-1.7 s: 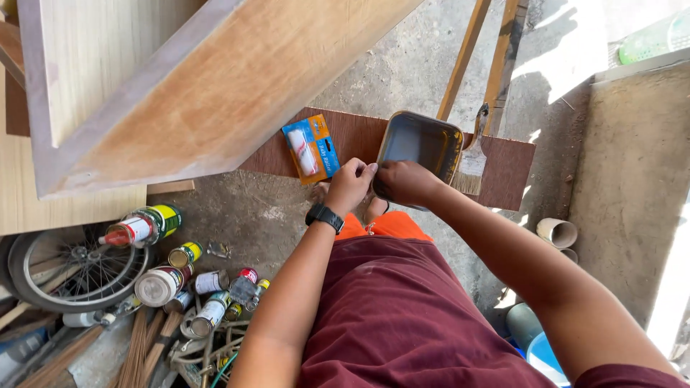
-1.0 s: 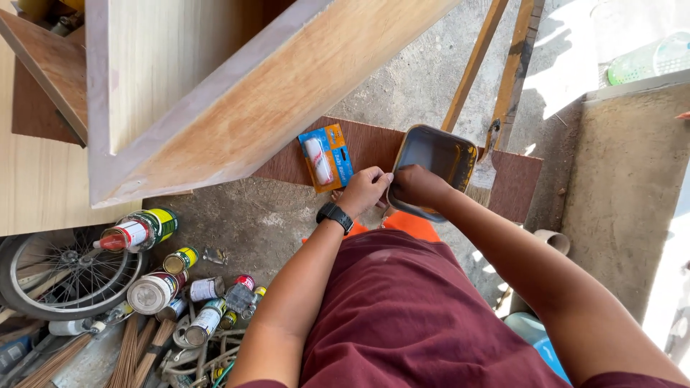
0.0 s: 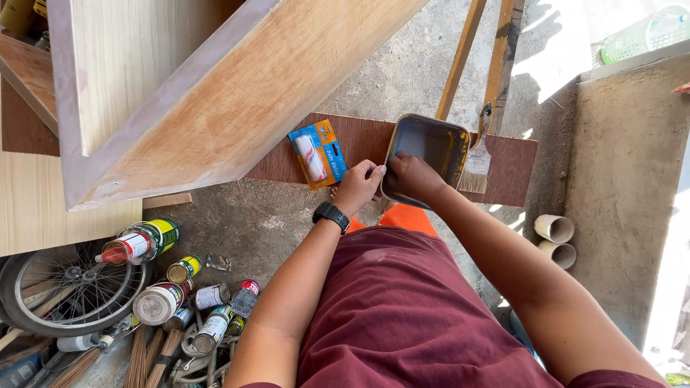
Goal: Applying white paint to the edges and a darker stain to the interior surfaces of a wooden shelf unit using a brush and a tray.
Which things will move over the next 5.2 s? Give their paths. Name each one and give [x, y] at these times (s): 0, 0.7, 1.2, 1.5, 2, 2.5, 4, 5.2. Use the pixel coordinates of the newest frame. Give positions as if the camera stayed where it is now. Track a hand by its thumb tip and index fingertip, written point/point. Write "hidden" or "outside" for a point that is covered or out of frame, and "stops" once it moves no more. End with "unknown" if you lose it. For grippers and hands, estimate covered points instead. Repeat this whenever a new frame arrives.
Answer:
paint-stained plastic tray: [426, 162] [422, 153] [421, 151] [418, 144] [416, 160] stops
left hand: [380, 166]/[380, 175] [389, 171]/[388, 173] [379, 167]/[376, 152] [379, 166]/[375, 154] [383, 184]/[376, 175] [377, 154]/[368, 117] [381, 144]/[389, 127] [372, 150]/[378, 135]
right hand: [387, 179]/[394, 170] [389, 172]/[398, 168] [386, 161]/[397, 161] [384, 150]/[391, 147] [386, 168]/[394, 165] [385, 172]/[392, 170] [389, 149]/[394, 152] [376, 143]/[387, 144]

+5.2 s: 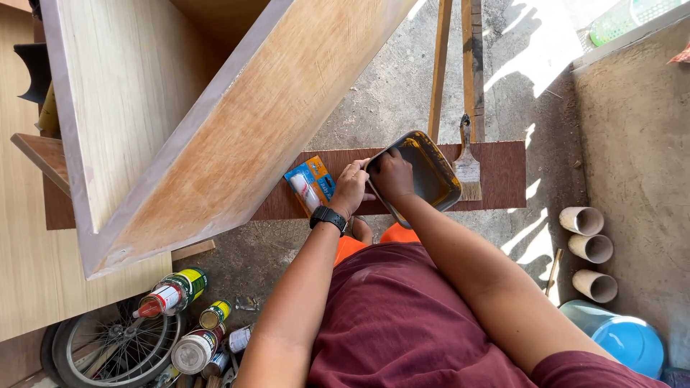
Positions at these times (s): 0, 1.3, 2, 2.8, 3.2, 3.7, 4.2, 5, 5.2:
left hand: [367, 175]/[371, 160] [364, 170]/[368, 159] [369, 166]/[373, 156] [364, 169]/[372, 157] [367, 167]/[371, 160] [370, 165]/[374, 159] [372, 178]/[377, 174] stops
right hand: [373, 167]/[384, 166] [398, 159]/[397, 170] [376, 177]/[377, 176] [372, 170]/[378, 169] [376, 164]/[386, 160] [390, 161]/[390, 161] [438, 81]/[440, 89] [415, 120]/[422, 105] [384, 183]/[385, 181]

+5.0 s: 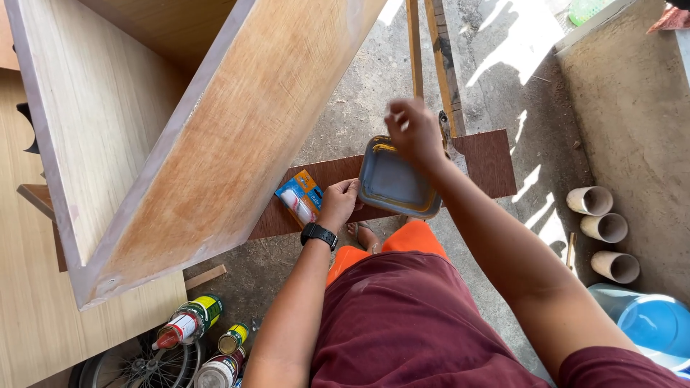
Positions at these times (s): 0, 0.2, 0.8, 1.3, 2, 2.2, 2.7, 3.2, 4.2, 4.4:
left hand: [359, 181]/[362, 179] [361, 182]/[364, 181] [363, 186]/[367, 186] [362, 186]/[366, 187] [361, 184]/[366, 184] [361, 184]/[367, 185] [366, 187]/[370, 186] [368, 187]/[369, 183] [370, 192]/[374, 192] [369, 191]/[374, 191]
right hand: [388, 122]/[392, 107] [371, 187]/[372, 185] [367, 189]/[375, 188] [371, 183]/[374, 181] [371, 177]/[374, 177] [384, 163]/[385, 169] [402, 113]/[403, 107] [378, 194]/[384, 196] [373, 192]/[379, 189] [373, 189]/[378, 188]

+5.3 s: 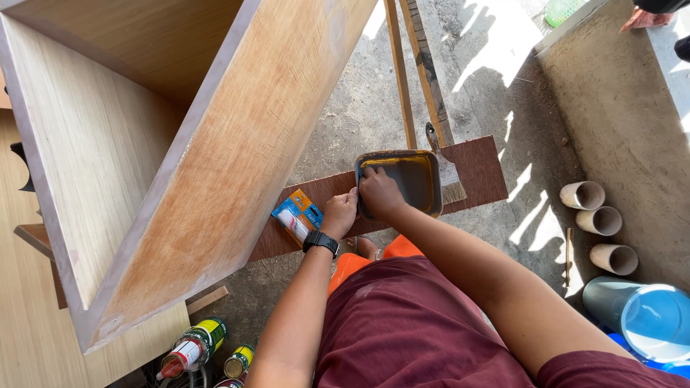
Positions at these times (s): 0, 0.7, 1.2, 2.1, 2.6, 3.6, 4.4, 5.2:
left hand: [356, 187]/[360, 207] [353, 188]/[359, 208] [356, 185]/[360, 210] [356, 185]/[361, 210] [355, 184]/[359, 198] [351, 170]/[350, 167] [336, 139]/[339, 120] [354, 157]/[365, 152]
right hand: [365, 193]/[368, 188] [364, 180]/[366, 178] [388, 151]/[385, 145] [392, 109]/[382, 114] [378, 112]/[383, 109] [379, 107]/[378, 91] [353, 125]/[363, 125] [363, 163]/[332, 136]

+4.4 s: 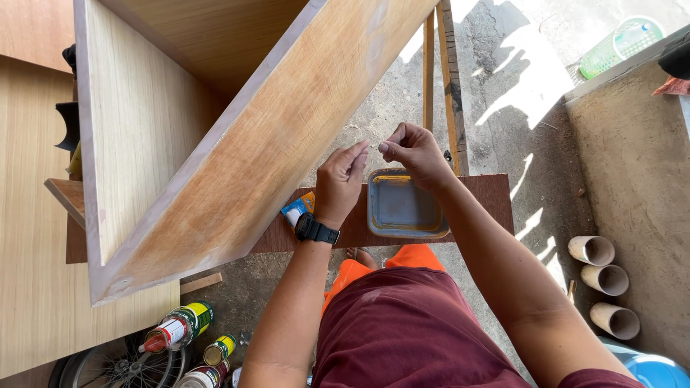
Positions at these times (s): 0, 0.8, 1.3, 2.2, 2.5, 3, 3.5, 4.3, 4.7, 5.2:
left hand: [360, 155]/[366, 138] [374, 176]/[385, 172] [380, 187]/[390, 184] [389, 143]/[381, 161] [412, 147]/[411, 148] [401, 145]/[401, 152] [392, 151]/[396, 158] [388, 163]/[386, 165] [385, 166]/[384, 170] [396, 164]/[398, 171]
right hand: [378, 145]/[387, 147] [382, 183]/[356, 152] [386, 192]/[365, 158] [417, 157]/[412, 159] [415, 151]/[413, 160] [403, 148]/[410, 151] [389, 153]/[394, 159] [386, 162]/[390, 163] [385, 167]/[388, 168] [395, 166]/[397, 168]

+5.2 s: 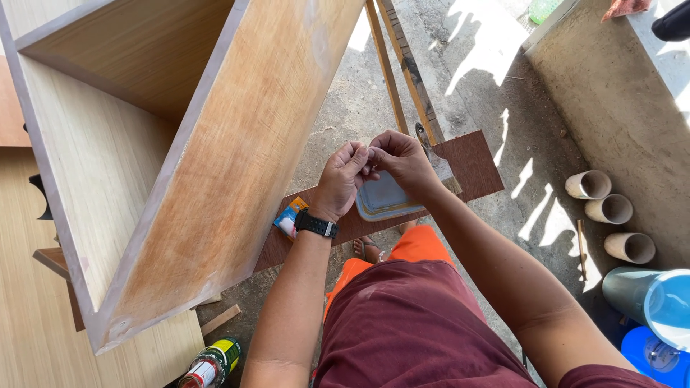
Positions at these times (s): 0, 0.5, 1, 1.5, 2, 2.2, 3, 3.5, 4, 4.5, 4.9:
left hand: [366, 147]/[369, 153] [374, 131]/[385, 127] [376, 127]/[388, 122] [383, 109]/[393, 109] [376, 111]/[383, 108] [380, 113]/[382, 113] [381, 122]/[395, 118] [385, 108]/[394, 109] [386, 114]/[395, 111] [366, 113]/[370, 116] [372, 124]/[373, 134]
right hand: [364, 149]/[368, 150] [377, 139]/[368, 125] [388, 131]/[363, 115] [390, 121]/[371, 101] [382, 117]/[372, 104] [383, 115]/[372, 105] [391, 128]/[372, 112] [392, 118]/[375, 99] [392, 120]/[377, 97] [387, 112]/[380, 112] [393, 118]/[393, 125]

